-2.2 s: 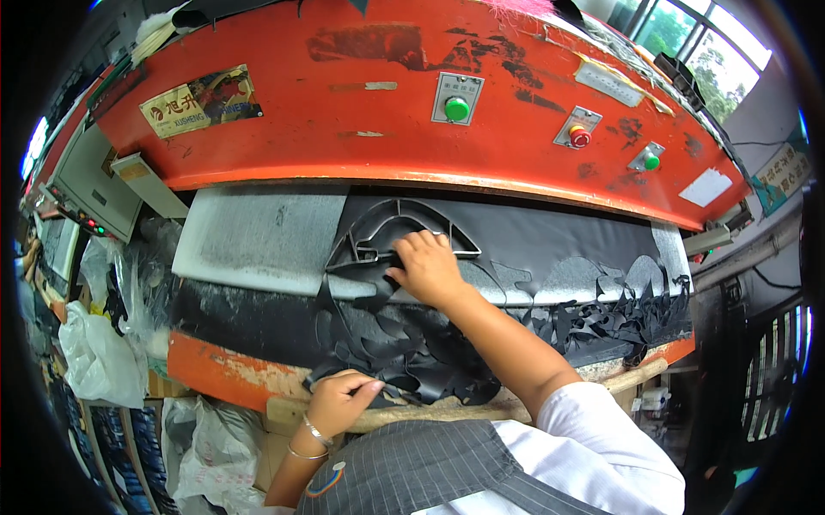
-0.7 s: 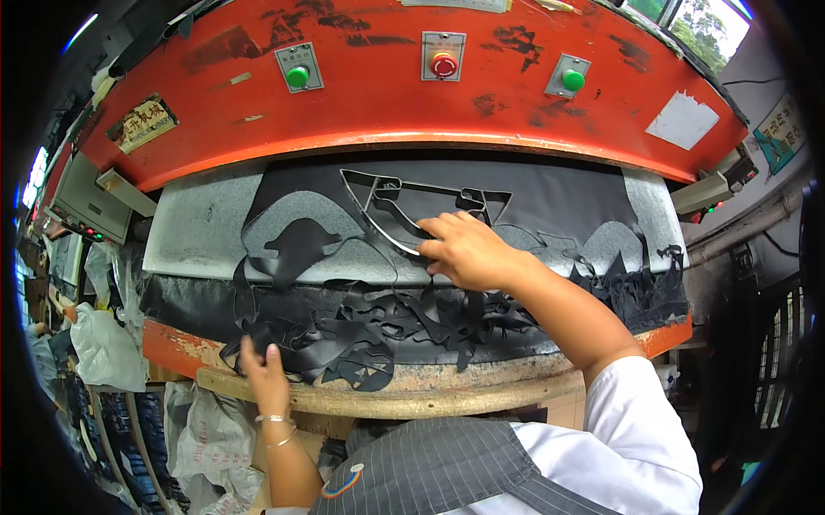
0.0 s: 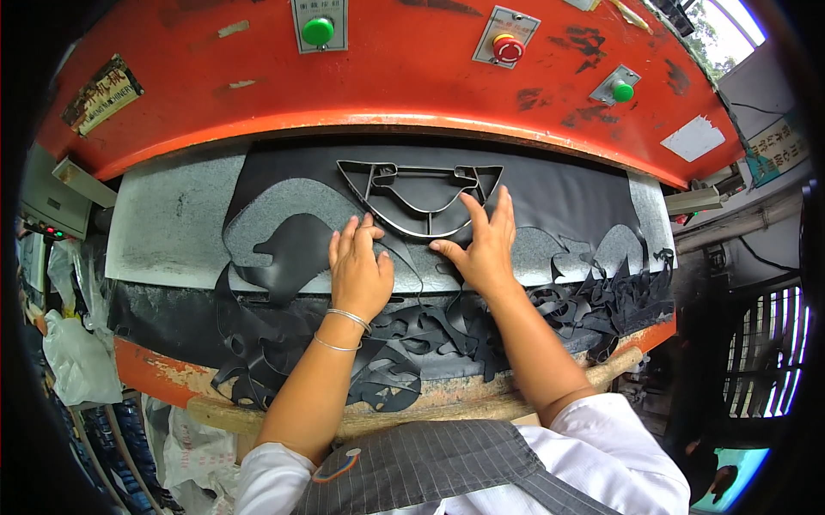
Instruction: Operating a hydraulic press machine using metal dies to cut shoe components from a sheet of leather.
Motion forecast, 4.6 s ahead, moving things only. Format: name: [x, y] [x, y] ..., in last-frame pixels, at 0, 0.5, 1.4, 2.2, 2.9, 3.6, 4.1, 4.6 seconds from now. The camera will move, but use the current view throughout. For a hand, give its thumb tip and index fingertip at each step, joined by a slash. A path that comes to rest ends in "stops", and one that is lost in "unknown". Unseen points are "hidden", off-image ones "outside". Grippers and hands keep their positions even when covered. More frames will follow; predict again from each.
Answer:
curved metal cutting die: [420, 197] [417, 193] hidden [421, 222] [383, 305] [580, 371] [460, 182] [461, 172]
left hand: [382, 253]/[376, 233] [380, 251]/[376, 233] [379, 343]/[360, 357] [416, 428]/[408, 421] [308, 336]/[354, 305] [454, 311]/[459, 318] [324, 266]/[307, 241] [381, 201]/[375, 189]
right hand: [432, 244]/[451, 202] [428, 244]/[456, 223] [631, 257]/[654, 233] [453, 390]/[448, 365] [378, 389]/[381, 356] [620, 311]/[623, 297] [512, 180]/[513, 184] [508, 171]/[515, 182]

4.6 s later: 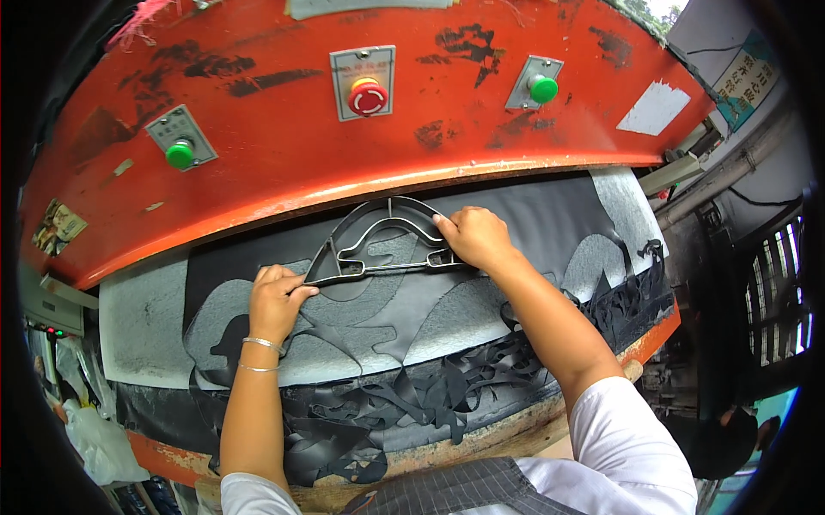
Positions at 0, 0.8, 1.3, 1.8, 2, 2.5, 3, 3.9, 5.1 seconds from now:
curved metal cutting die: [387, 242] [403, 237] [400, 234] [401, 234] [401, 236] [401, 242] [470, 275] hidden [445, 369]
left hand: [313, 292]/[304, 281] [313, 283]/[310, 273] [305, 282]/[301, 273] [306, 281]/[303, 273] [309, 284]/[303, 274] [310, 284]/[304, 275] [192, 288]/[201, 289] [433, 487]/[425, 478] [409, 439]/[462, 382]
right hand: [440, 225]/[456, 232] [479, 272]/[478, 232] [473, 260]/[475, 223] [476, 259]/[477, 226] [477, 259]/[477, 227] [478, 260]/[480, 226] [624, 165]/[653, 139] [457, 478]/[449, 467] [552, 427]/[564, 395]

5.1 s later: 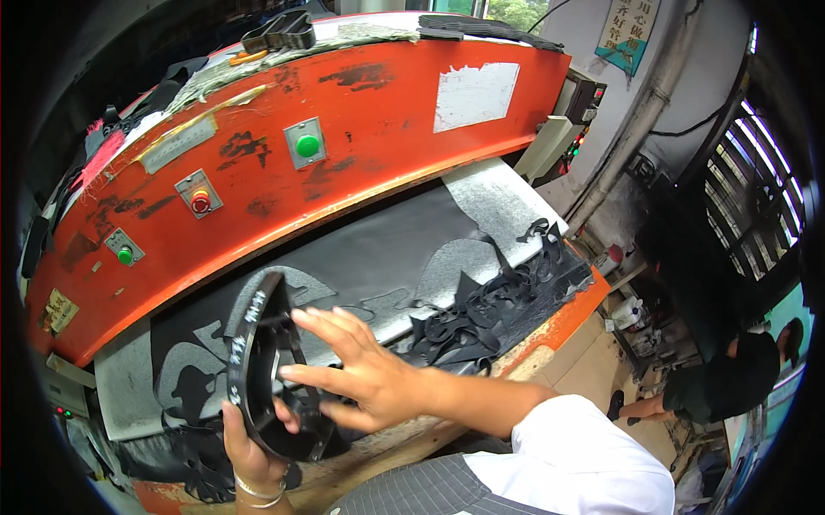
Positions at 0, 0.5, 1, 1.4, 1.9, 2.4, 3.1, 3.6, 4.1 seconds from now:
curved metal cutting die: [273, 371] [401, 330] [380, 258] [363, 258] [364, 258] [363, 259] hidden hidden [364, 267]
left hand: [217, 395]/[262, 372] [325, 408]/[349, 384] [289, 425]/[280, 430] [347, 310]/[340, 305] [356, 306]/[351, 300] [357, 309]/[350, 302] [139, 357]/[151, 372] [425, 462]/[416, 459] [403, 446]/[402, 442]
right hand: [326, 410]/[290, 374] [459, 388]/[446, 366] [408, 297]/[398, 286] [398, 290]/[385, 276] [398, 280]/[406, 259] [397, 280]/[404, 259] [368, 257]/[389, 242] [462, 452]/[443, 437] [391, 330]/[383, 306]

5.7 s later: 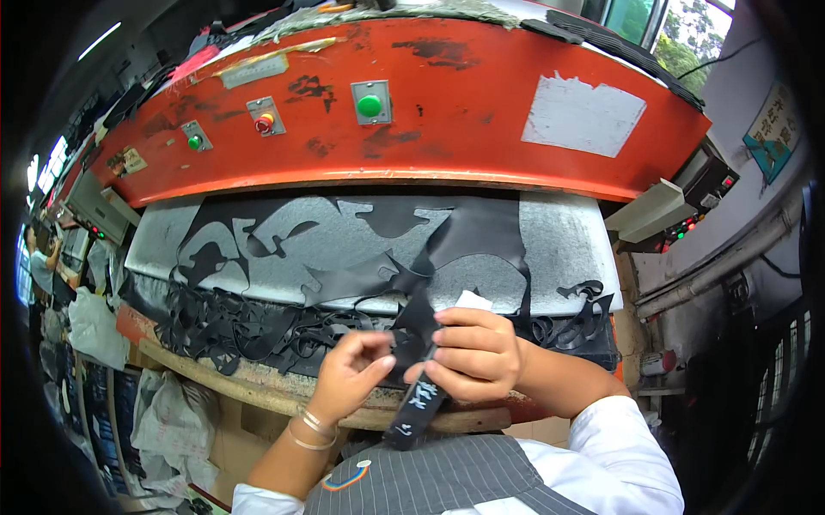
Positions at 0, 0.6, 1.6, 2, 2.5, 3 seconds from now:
curved metal cutting die: [432, 376] [396, 342] [423, 201] [429, 197] stops
left hand: [389, 363]/[394, 342] [389, 316]/[403, 319] [362, 221]/[358, 212] [361, 215]/[358, 209] stops
right hand: [425, 369]/[431, 363] [440, 309]/[435, 303] [459, 200]/[475, 205] [469, 206]/[485, 193] [482, 236]/[487, 211] [481, 236]/[486, 212]

